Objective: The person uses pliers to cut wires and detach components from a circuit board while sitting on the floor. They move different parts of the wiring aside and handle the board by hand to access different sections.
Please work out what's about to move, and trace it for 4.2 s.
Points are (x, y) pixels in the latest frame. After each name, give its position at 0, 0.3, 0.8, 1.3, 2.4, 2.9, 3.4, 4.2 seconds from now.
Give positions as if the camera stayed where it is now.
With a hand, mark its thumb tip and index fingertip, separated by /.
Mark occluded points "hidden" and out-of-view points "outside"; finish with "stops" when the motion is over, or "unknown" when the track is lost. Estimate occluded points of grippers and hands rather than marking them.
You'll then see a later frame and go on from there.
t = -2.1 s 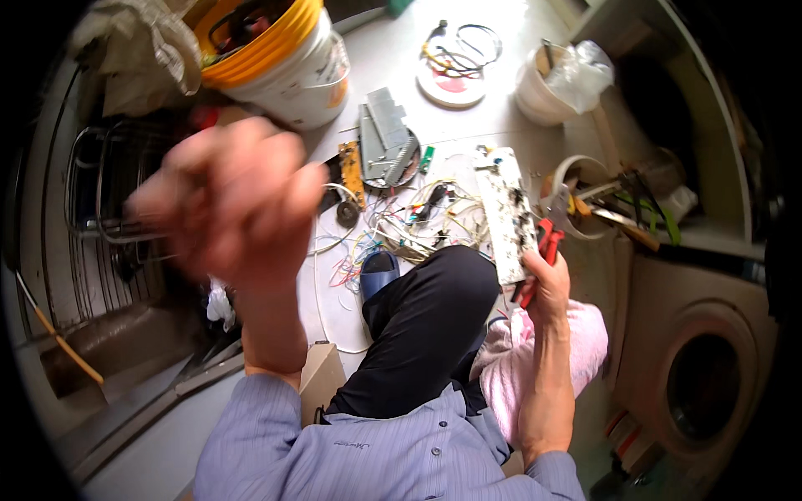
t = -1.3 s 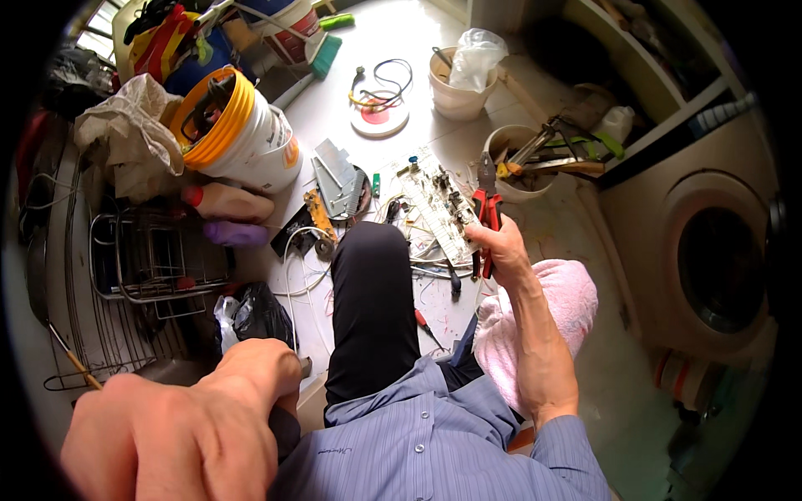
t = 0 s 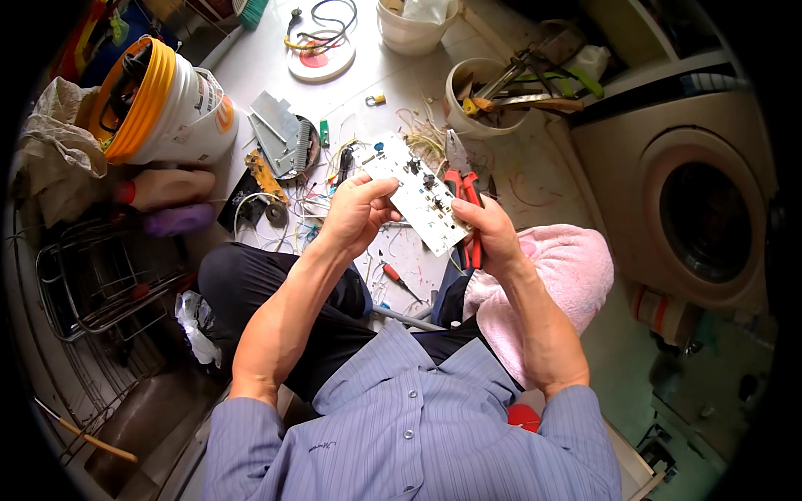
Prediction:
white circuit board: (416, 197) (413, 191) (409, 189) (409, 187) (388, 184) (369, 176) stops
large red and black pliers: (462, 183) (457, 181) (447, 184) (445, 180) (470, 159) (457, 169) (428, 206) (424, 188)
left hand: (394, 179)/(400, 175) (394, 174)/(405, 174) (391, 164)/(409, 167) (393, 163)/(409, 165) (353, 144)/(400, 144) (330, 132)/(390, 133) (333, 132)/(390, 136) (359, 140)/(391, 144)
right hand: (457, 204)/(445, 208) (451, 200)/(443, 205) (444, 196)/(429, 206) (441, 196)/(426, 199) (442, 192)/(445, 174) (450, 187)/(434, 187) (433, 229)/(429, 223) (458, 203)/(444, 173)

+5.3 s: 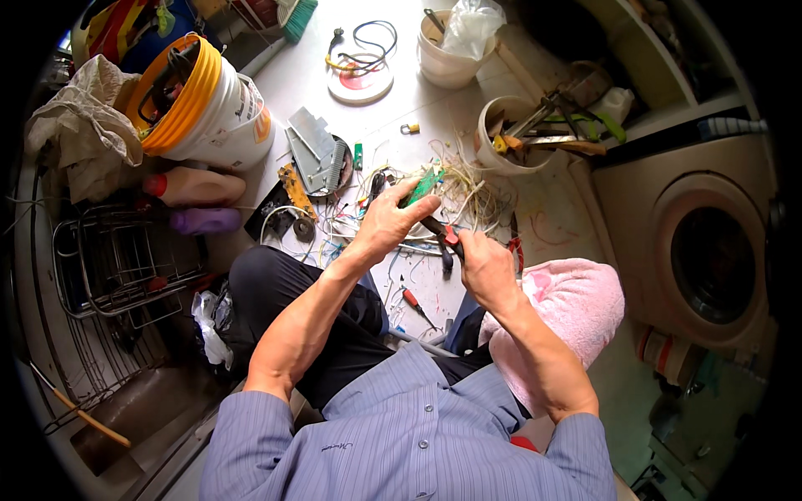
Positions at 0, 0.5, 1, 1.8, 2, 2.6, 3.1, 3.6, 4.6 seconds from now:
white circuit board: (419, 194) (425, 205) (419, 207) (412, 206) (420, 205) (426, 207) (419, 213) (415, 198) (445, 125)
large red and black pliers: (450, 237) (451, 253) (403, 300) (449, 245) (455, 246) (447, 275) (442, 281) (435, 283) (376, 224)
left hand: (438, 202)/(430, 185) (442, 221)/(434, 191) (391, 176)/(452, 178) (404, 170)/(442, 178) (428, 183)/(443, 193) (427, 216)/(454, 203) (386, 185)/(460, 195) (396, 167)/(440, 177) (455, 123)/(472, 163)
right hand: (468, 250)/(467, 243) (448, 267)/(455, 265) (401, 318)/(409, 332) (452, 269)/(456, 261) (460, 268)/(463, 258) (440, 292)/(448, 304) (450, 294)/(436, 308) (425, 303)/(426, 302) (379, 236)/(389, 242)

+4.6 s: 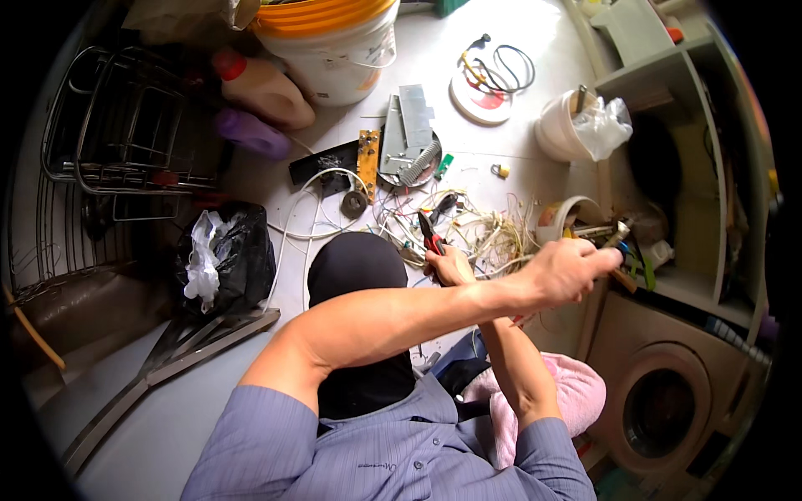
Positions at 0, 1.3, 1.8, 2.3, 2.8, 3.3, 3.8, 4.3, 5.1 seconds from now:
white circuit board: (601, 244) (548, 242) (535, 247) (531, 248) (547, 233) (554, 233) (536, 243) (529, 233) (443, 86)
large red and black pliers: (432, 240) (592, 265) (571, 278) (566, 280) (562, 276) (554, 276) (530, 298) (528, 323) (425, 223)
left hand: (617, 256)/(595, 281) (555, 183)/(581, 233) (558, 206)/(563, 238) (556, 213)/(559, 241) (565, 242)/(552, 230) (563, 236)/(551, 239) (550, 228)/(536, 244) (523, 167)/(563, 216) (442, 38)/(459, 35)
right hand: (430, 254)/(433, 263) (583, 280)/(576, 271) (571, 296)/(578, 281) (566, 296)/(572, 281) (565, 300)/(572, 279) (559, 298)/(562, 287) (522, 310)/(523, 315) (518, 341)/(512, 347) (420, 235)/(419, 240)

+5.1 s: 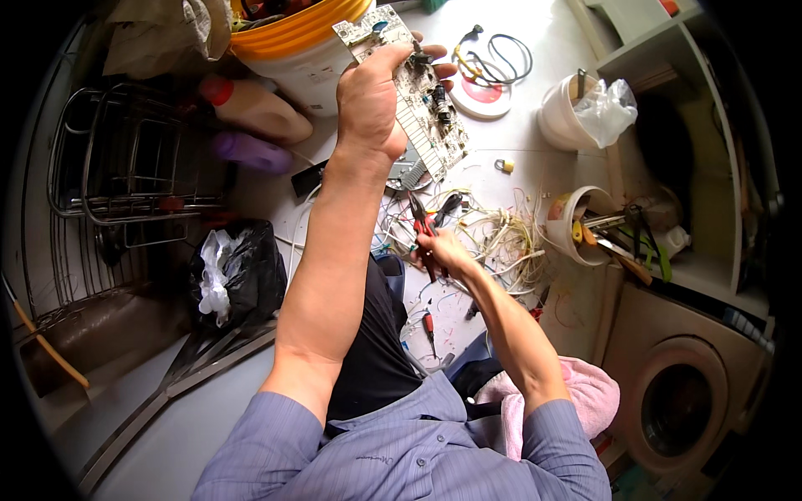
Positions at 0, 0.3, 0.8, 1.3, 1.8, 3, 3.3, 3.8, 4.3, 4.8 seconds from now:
white circuit board: (407, 94) (390, 91) (490, 168) (538, 260) (546, 271) (552, 275) (553, 276) (546, 277) stops
large red and black pliers: (424, 227) (427, 220) (542, 265) (593, 258) (595, 264) (595, 269) (596, 269) (588, 265) (585, 261) (582, 262)
left hand: (398, 45)/(416, 37) (382, 45)/(400, 36) (487, 94)/(523, 109) (552, 194)/(579, 233) (563, 209)/(584, 250) (572, 232)/(577, 256) (574, 235)/(576, 256) (569, 237)/(571, 261) (565, 232)/(568, 252) (557, 209)/(576, 247)
right hand: (419, 240)/(419, 245) (426, 230)/(425, 233) (536, 280)/(531, 284) (589, 268)/(572, 266) (589, 278)/(574, 270) (580, 287)/(574, 273) (578, 290)/(574, 275) (577, 280)/(569, 279) (574, 275)/(565, 280) (570, 276)/(562, 274)

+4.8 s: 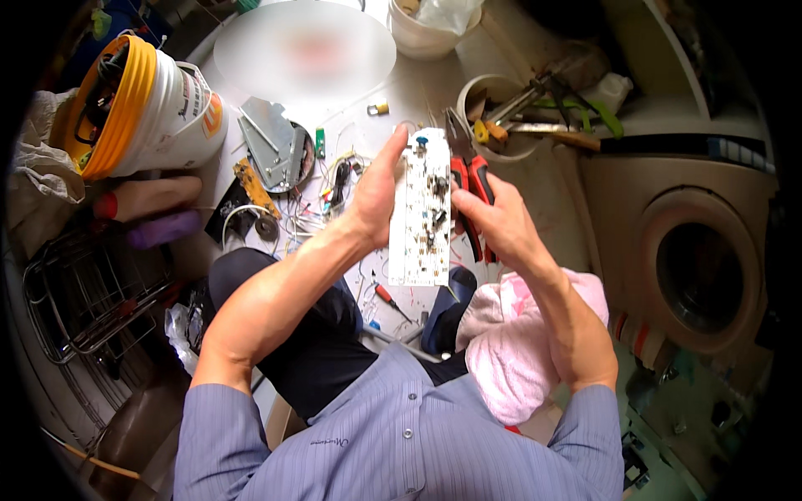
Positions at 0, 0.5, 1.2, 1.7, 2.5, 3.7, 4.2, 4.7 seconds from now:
white circuit board: (421, 207) (424, 204) (426, 214) (429, 215) (431, 260) (428, 270) stops
left hand: (400, 129)/(450, 157) (415, 157)/(449, 173) (433, 174)/(451, 176) (436, 179)/(451, 176) (451, 232)/(466, 223) (448, 237)/(466, 232) (447, 232)/(463, 227) (444, 245)/(464, 228)
right hand: (456, 193)/(452, 193) (460, 197)/(460, 194) (461, 197)/(460, 201) (461, 202)/(463, 204) (460, 195)/(473, 196) (464, 207)/(471, 210) stops

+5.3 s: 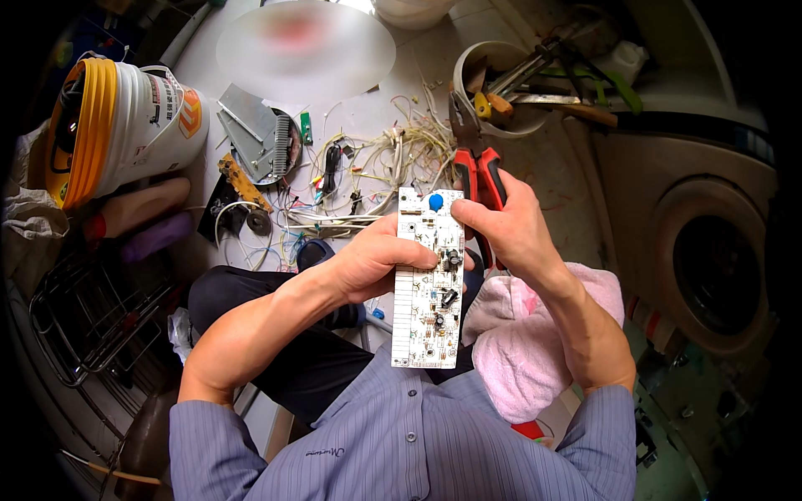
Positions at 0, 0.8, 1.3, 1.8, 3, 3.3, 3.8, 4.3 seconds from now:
white circuit board: (429, 278) (439, 290) (434, 294) (435, 305) (436, 308) (440, 304) (438, 302) (434, 312)
large red and black pliers: (474, 160) (472, 165) (472, 174) (469, 177) (470, 185) (473, 184) (473, 179) (465, 182)
left hand: (436, 259)/(462, 229) (426, 273)/(457, 250) (449, 269)/(454, 242) (447, 267)/(455, 245) (444, 252)/(453, 248) (453, 268)/(460, 248) (451, 272)/(446, 247) (437, 264)/(449, 257)
right hand: (460, 205)/(467, 202) (457, 216)/(465, 206) (457, 226)/(462, 212) (457, 223)/(462, 211) (459, 233)/(461, 212) (462, 231)/(465, 208) (460, 225)/(464, 204) (450, 225)/(459, 221)

